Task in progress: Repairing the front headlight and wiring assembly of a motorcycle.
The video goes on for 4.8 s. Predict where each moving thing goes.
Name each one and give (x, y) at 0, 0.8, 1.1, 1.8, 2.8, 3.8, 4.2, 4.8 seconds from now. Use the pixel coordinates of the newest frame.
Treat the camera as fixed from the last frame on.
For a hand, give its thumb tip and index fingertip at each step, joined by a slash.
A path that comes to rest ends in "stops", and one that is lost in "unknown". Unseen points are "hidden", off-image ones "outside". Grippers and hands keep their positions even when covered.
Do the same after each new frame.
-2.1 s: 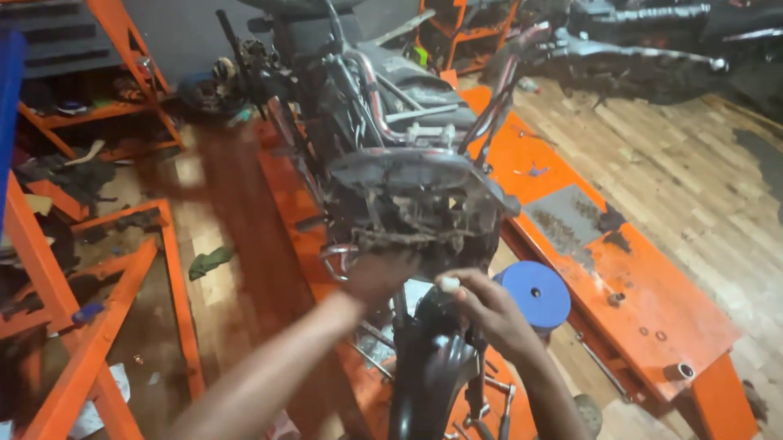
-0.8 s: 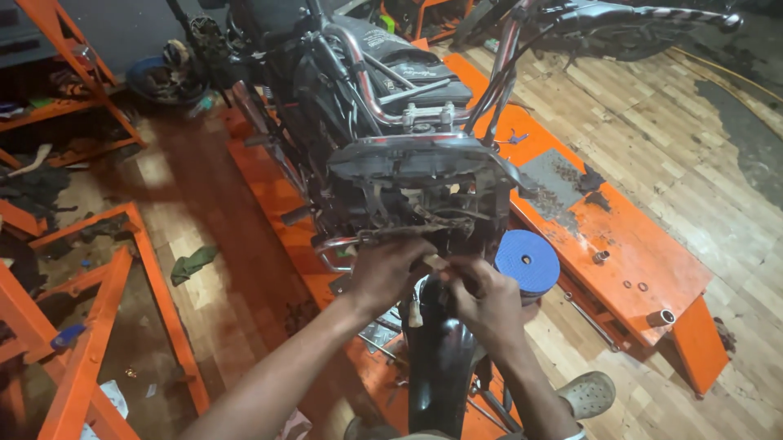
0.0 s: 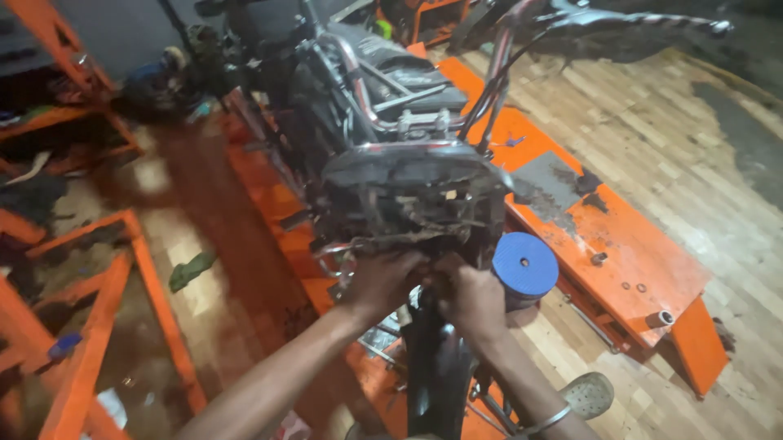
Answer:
black wiring harness with white connectors: (429, 269) (431, 274) (438, 273) (425, 259) (424, 261) (424, 249) (418, 258) (420, 258)
left hand: (423, 277)/(425, 265) (412, 271)/(419, 262) (421, 269)/(430, 251) (392, 310)/(384, 300) (373, 204)/(360, 219) (390, 240)/(382, 234) (387, 253)/(381, 247) (408, 269)/(398, 259)
right hand: (437, 282)/(435, 268) (438, 317)/(432, 297) (445, 313)/(434, 290) (469, 276)/(454, 249) (454, 284)/(445, 275) (470, 252)/(463, 253) (466, 272)/(462, 264) (424, 259)/(443, 251)

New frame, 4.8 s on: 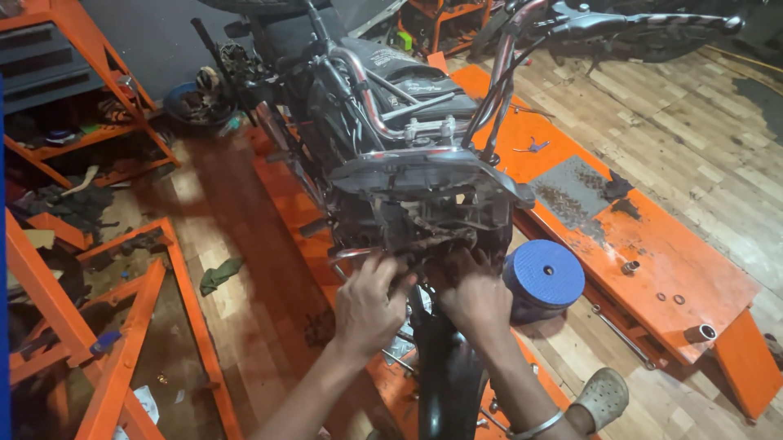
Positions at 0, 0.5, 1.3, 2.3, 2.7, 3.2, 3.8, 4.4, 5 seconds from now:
black wiring harness with white connectors: (426, 266) (434, 260) (435, 273) (429, 268) (424, 266) (421, 270) (434, 282) (425, 270) (413, 281)
left hand: (413, 278)/(403, 268) (417, 288)/(420, 264) (419, 290)/(430, 263) (412, 278)/(421, 262) (401, 293)/(421, 259) (408, 285)/(417, 266) (413, 287)/(419, 267) (410, 287)/(415, 276) (376, 284)/(366, 284)
right hand: (430, 268)/(451, 260) (437, 297)/(449, 280) (443, 267)/(455, 264) (458, 277)/(447, 254) (454, 277)/(446, 255) (458, 283)/(443, 265) (445, 297)/(447, 286) (447, 302)/(450, 289) (439, 295)/(444, 280)

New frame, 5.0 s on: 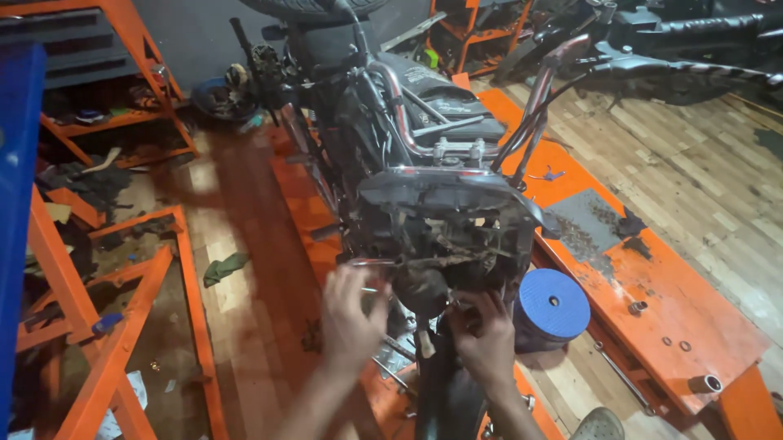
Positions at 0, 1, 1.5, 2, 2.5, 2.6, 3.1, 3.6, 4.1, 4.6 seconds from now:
black wiring harness with white connectors: (423, 293) (429, 270) (449, 270) (431, 253) (406, 256) (411, 250) (404, 238) (403, 236) (403, 252) (391, 245)
motorcycle handlebar with black headlight cowl: (448, 196) (448, 196) (456, 193) (450, 190) (443, 191) (447, 182) (431, 179) (438, 183) (436, 186) (433, 190)
left hand: (387, 292)/(378, 290) (421, 247)/(416, 237) (444, 248)/(441, 242) (348, 280)/(348, 277) (395, 253)/(401, 252) (394, 244)/(394, 237) (400, 222)/(400, 212) (400, 228)/(400, 217) (384, 216)/(385, 205) (381, 207)/(379, 190)
right hand: (447, 310)/(453, 296) (444, 294)/(453, 291) (436, 273)/(447, 261) (423, 244)/(446, 237) (387, 240)/(406, 230) (396, 233)/(412, 224) (423, 256)/(432, 248) (413, 211)/(416, 210) (423, 268)/(429, 267) (390, 250)/(410, 241)

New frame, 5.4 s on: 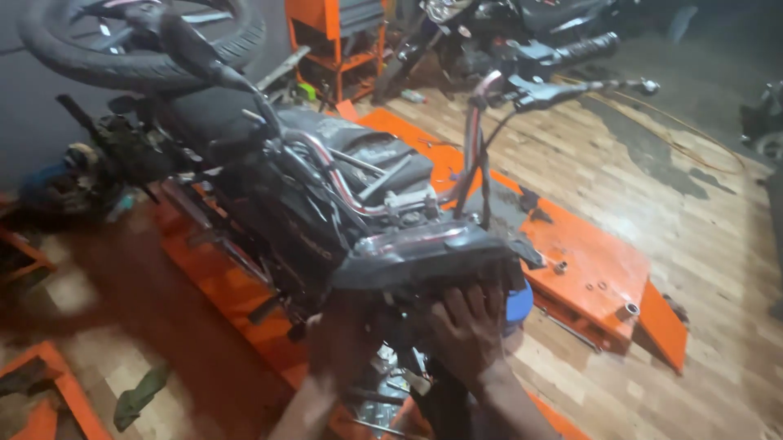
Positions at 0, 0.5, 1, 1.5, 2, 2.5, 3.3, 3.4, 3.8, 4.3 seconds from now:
black wiring harness with white connectors: (401, 328) (396, 329) (401, 350) (411, 335) (411, 332) (399, 326) (403, 333) (402, 335) (394, 330) (392, 326)
motorcycle handlebar with black headlight cowl: (428, 262) (423, 268) (450, 279) stops
left hand: (380, 318)/(377, 303) (374, 336)/(366, 318) (384, 377)/(385, 367) (408, 343)/(401, 344) (380, 331)/(383, 336) (375, 339)/(381, 333) (365, 330)/(365, 316) (379, 345)/(380, 337) (369, 329)/(373, 327) (377, 325)/(382, 312)
right hand: (424, 317)/(433, 311) (432, 327)/(432, 315) (428, 392)/(424, 396) (416, 362)/(439, 352) (445, 353)/(446, 353) (430, 340)/(424, 338) (429, 352)/(432, 345) (425, 351)/(432, 342) (406, 369)/(420, 358) (402, 367)/(411, 356)

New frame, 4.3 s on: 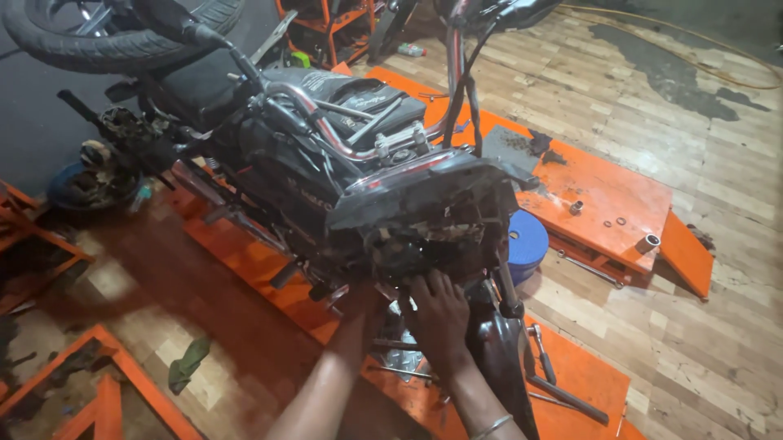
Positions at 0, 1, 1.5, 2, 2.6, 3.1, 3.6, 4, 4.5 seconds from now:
black wiring harness with white connectors: (394, 263) (403, 266) (406, 275) (407, 281) (419, 283) (410, 274) (421, 279) (419, 279) (424, 271)
motorcycle handlebar with black headlight cowl: (423, 193) (423, 193) (423, 193) (423, 193) (423, 193) (423, 193) (448, 198) (440, 195) (454, 192)
left hand: (382, 267)/(387, 255) (380, 278)/(391, 274) (391, 278)/(395, 266) (375, 280)/(396, 292) (369, 261)/(392, 252) (368, 271)/(380, 273) (430, 270)/(390, 237) (430, 259)/(374, 232) (429, 278)/(397, 253)
right hand: (401, 293)/(409, 282) (428, 258)/(434, 247) (430, 275)/(436, 268) (419, 298)/(434, 267) (432, 298)/(431, 282) (430, 285)/(442, 252) (436, 276)/(442, 267) (433, 297)/(433, 269) (444, 299)/(442, 260)

